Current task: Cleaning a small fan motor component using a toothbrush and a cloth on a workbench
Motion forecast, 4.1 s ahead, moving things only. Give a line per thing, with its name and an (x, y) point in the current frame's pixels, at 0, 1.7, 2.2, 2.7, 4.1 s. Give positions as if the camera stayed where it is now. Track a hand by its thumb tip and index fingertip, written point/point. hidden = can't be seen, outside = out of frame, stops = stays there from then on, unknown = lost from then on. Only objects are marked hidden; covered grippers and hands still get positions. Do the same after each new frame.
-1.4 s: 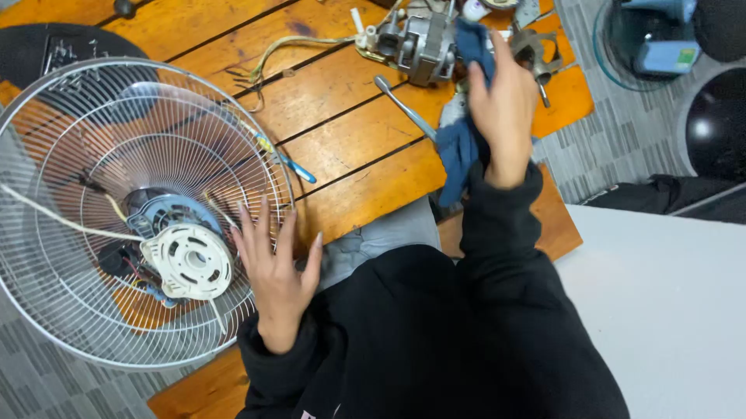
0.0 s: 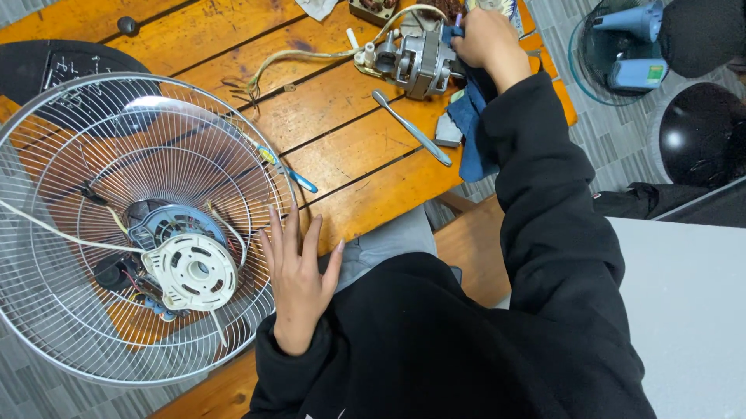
blue cloth: (470, 116) hidden hidden (490, 117) (474, 150)

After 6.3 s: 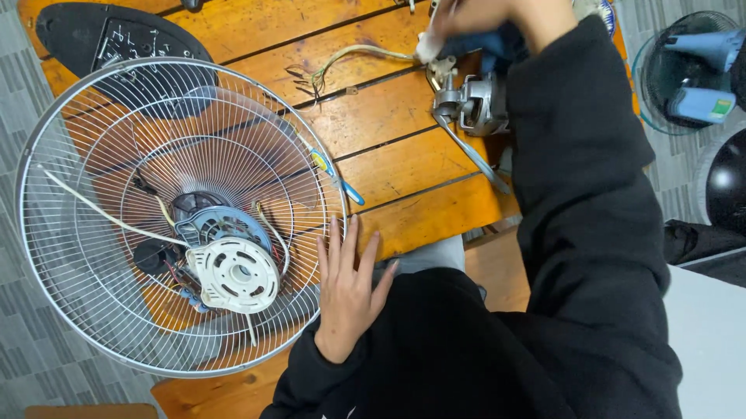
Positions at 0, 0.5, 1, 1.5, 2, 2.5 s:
blue cloth: hidden hidden (521, 57) (423, 249) (441, 208) (460, 182)
small black round component with wires: hidden hidden (467, 20) (380, 239) (322, 232) (290, 253)
stained white tissue: hidden hidden (472, 103) (426, 287) (392, 210) (364, 221)
left hand: (396, 265)/(377, 235) (394, 266)/(376, 238) (400, 266)/(380, 236) (365, 238)/(369, 199) (296, 242)/(326, 215) (271, 272)/(275, 224)

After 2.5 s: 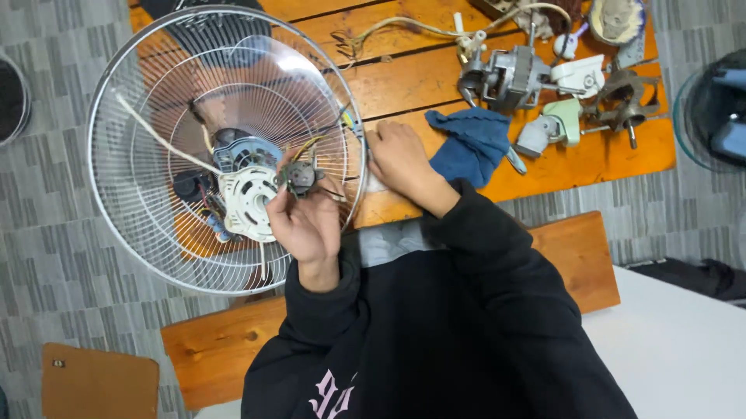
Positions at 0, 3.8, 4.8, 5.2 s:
yellow and blue toothbrush: (352, 126) (352, 126) (392, 104) (403, 154)
small black round component with wires: (301, 177) (321, 194) (324, 201) (336, 208)
stained white tissue: (375, 180) (392, 165) stops
left hand: (281, 189)/(292, 149) (305, 209)/(325, 167) (304, 206)/(335, 176) (311, 199)/(349, 191)

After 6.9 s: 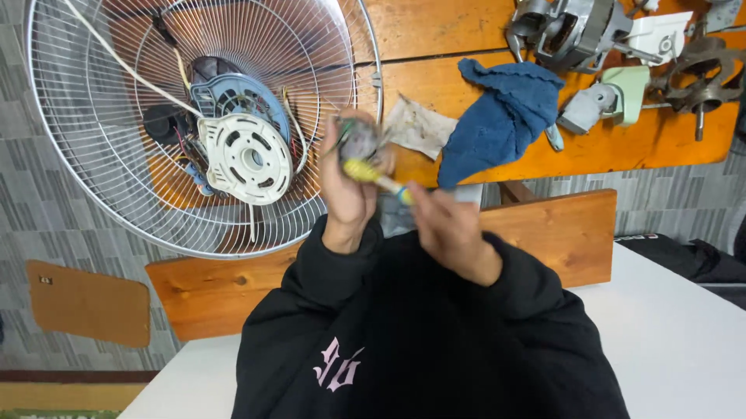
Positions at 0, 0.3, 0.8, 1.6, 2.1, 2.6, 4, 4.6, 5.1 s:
yellow and blue toothbrush: (399, 190) (430, 179) (424, 187) (438, 179) (397, 235) (411, 201) (406, 202) (392, 215) (419, 196)
small black round component with wires: (358, 141) (358, 148) (356, 158) (349, 175) (353, 170) (358, 177) (355, 179) (351, 177) (382, 165)
left hand: (328, 120)/(369, 119) (328, 120)/(372, 135) (325, 134)/(367, 141) (315, 166)/(373, 159) (305, 140)/(373, 154) (315, 161)/(382, 168) (313, 152)/(382, 173) (310, 141)/(377, 171) (360, 119)/(402, 176)
right hand: (413, 207)/(406, 189) (437, 199)/(438, 175) (432, 200)/(434, 177) (431, 205)/(434, 182) (426, 239)/(405, 228) (433, 214)/(417, 192) (434, 208)/(420, 192) (416, 214)/(408, 209) (460, 204)/(444, 191)

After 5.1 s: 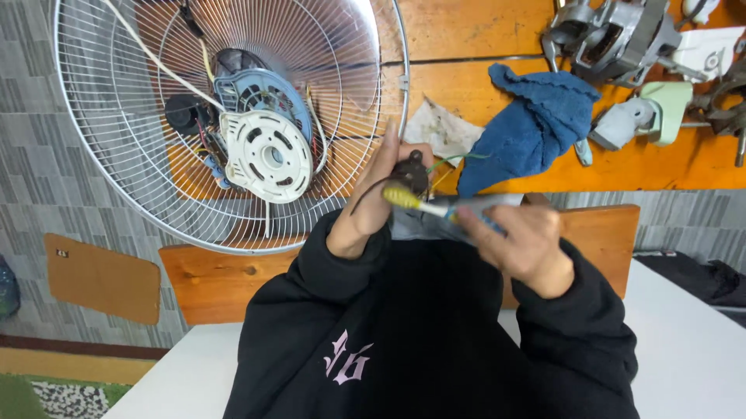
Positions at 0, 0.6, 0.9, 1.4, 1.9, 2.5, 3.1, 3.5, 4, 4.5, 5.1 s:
yellow and blue toothbrush: (445, 212) (445, 216) (443, 209) (441, 217) (441, 209) (425, 223) (412, 228) (536, 199) (457, 195) (461, 205) (465, 202)
small black round component with wires: (409, 177) (402, 187) (401, 180) (394, 190) (376, 184) (368, 174) (360, 176) (361, 153) (384, 184) (383, 194) (416, 196)
left hand: (391, 130)/(428, 189) (385, 137)/(423, 185) (380, 132)/(422, 190) (375, 141)/(420, 198) (350, 137)/(404, 185) (332, 128)/(390, 173) (314, 129)/(379, 171) (323, 140)/(368, 125) (377, 161)/(399, 147) (374, 171)/(396, 156) (407, 163)/(445, 146)
right hand: (484, 220)/(468, 204) (477, 219)/(460, 207) (474, 216)/(460, 206) (459, 230)/(449, 218) (458, 225)/(448, 212) (454, 230)/(436, 217) (456, 223)/(442, 211) (512, 208)/(540, 188) (459, 210)/(462, 194) (468, 209)/(476, 194) (467, 210)/(475, 195)

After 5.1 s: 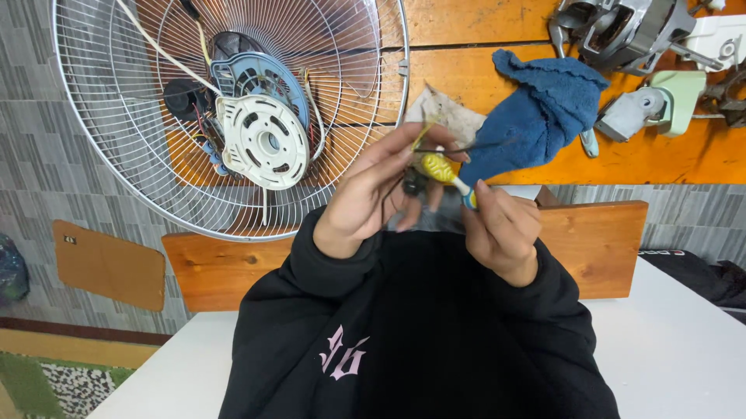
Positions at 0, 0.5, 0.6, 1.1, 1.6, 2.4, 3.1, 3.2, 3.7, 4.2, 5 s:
yellow and blue toothbrush: (465, 191) (475, 179) (457, 192) (454, 187) (545, 185) (525, 192) (499, 239) (469, 238) (468, 243) (486, 249) (448, 267)
small black round component with wires: (413, 182) (404, 186) (399, 188) (389, 192) (403, 191) (430, 221) (426, 204) (429, 205) (404, 201) (390, 223) (386, 205)
left hand: (404, 147)/(444, 130) (402, 171)/(445, 108) (400, 173)/(448, 115) (388, 188)/(445, 121) (407, 203)/(435, 140) (463, 249)/(461, 203) (413, 214)/(455, 196) (415, 205)/(454, 198) (376, 177)/(433, 180) (364, 236)/(434, 214) (355, 184)/(433, 189)
right hand: (467, 199)/(476, 183) (475, 195)/(478, 177) (471, 201)/(473, 185) (467, 210)/(460, 189) (517, 201)/(538, 175) (460, 211)/(460, 200) (455, 220)/(458, 197) (453, 221)/(450, 198) (443, 221)/(439, 207) (439, 239)/(438, 222) (420, 242)/(418, 220)

